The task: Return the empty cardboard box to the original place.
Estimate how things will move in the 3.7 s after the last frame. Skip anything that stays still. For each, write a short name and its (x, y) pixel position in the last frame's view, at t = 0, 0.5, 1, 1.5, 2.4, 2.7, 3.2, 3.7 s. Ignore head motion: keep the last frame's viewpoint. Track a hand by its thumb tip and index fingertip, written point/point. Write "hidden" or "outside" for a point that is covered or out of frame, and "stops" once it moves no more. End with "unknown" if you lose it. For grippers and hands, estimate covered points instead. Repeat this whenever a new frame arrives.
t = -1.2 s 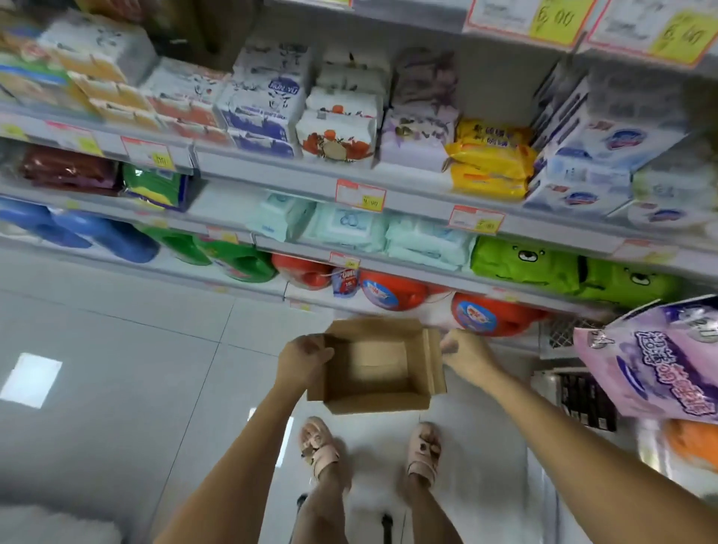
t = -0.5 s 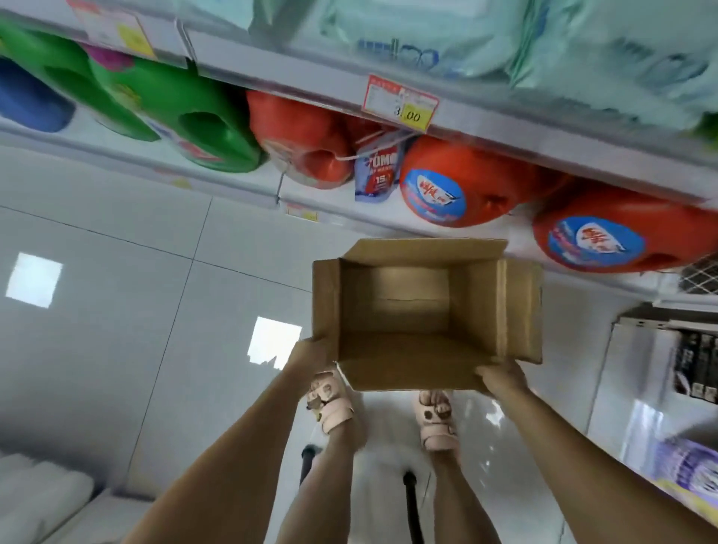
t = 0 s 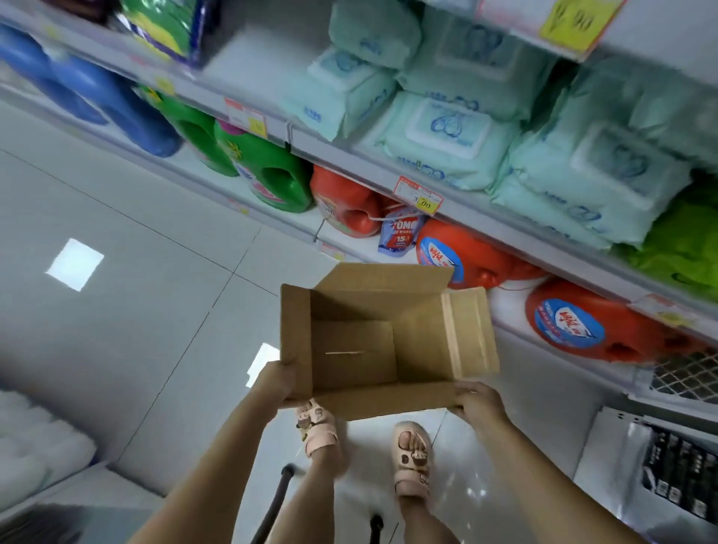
open brown cardboard box: (384, 340) (55, 351) outside outside outside outside outside outside
left hand: (299, 365)/(300, 370) outside outside outside outside outside outside outside
right hand: (454, 402)/(450, 389) (319, 330)/(298, 321) outside outside outside outside outside outside

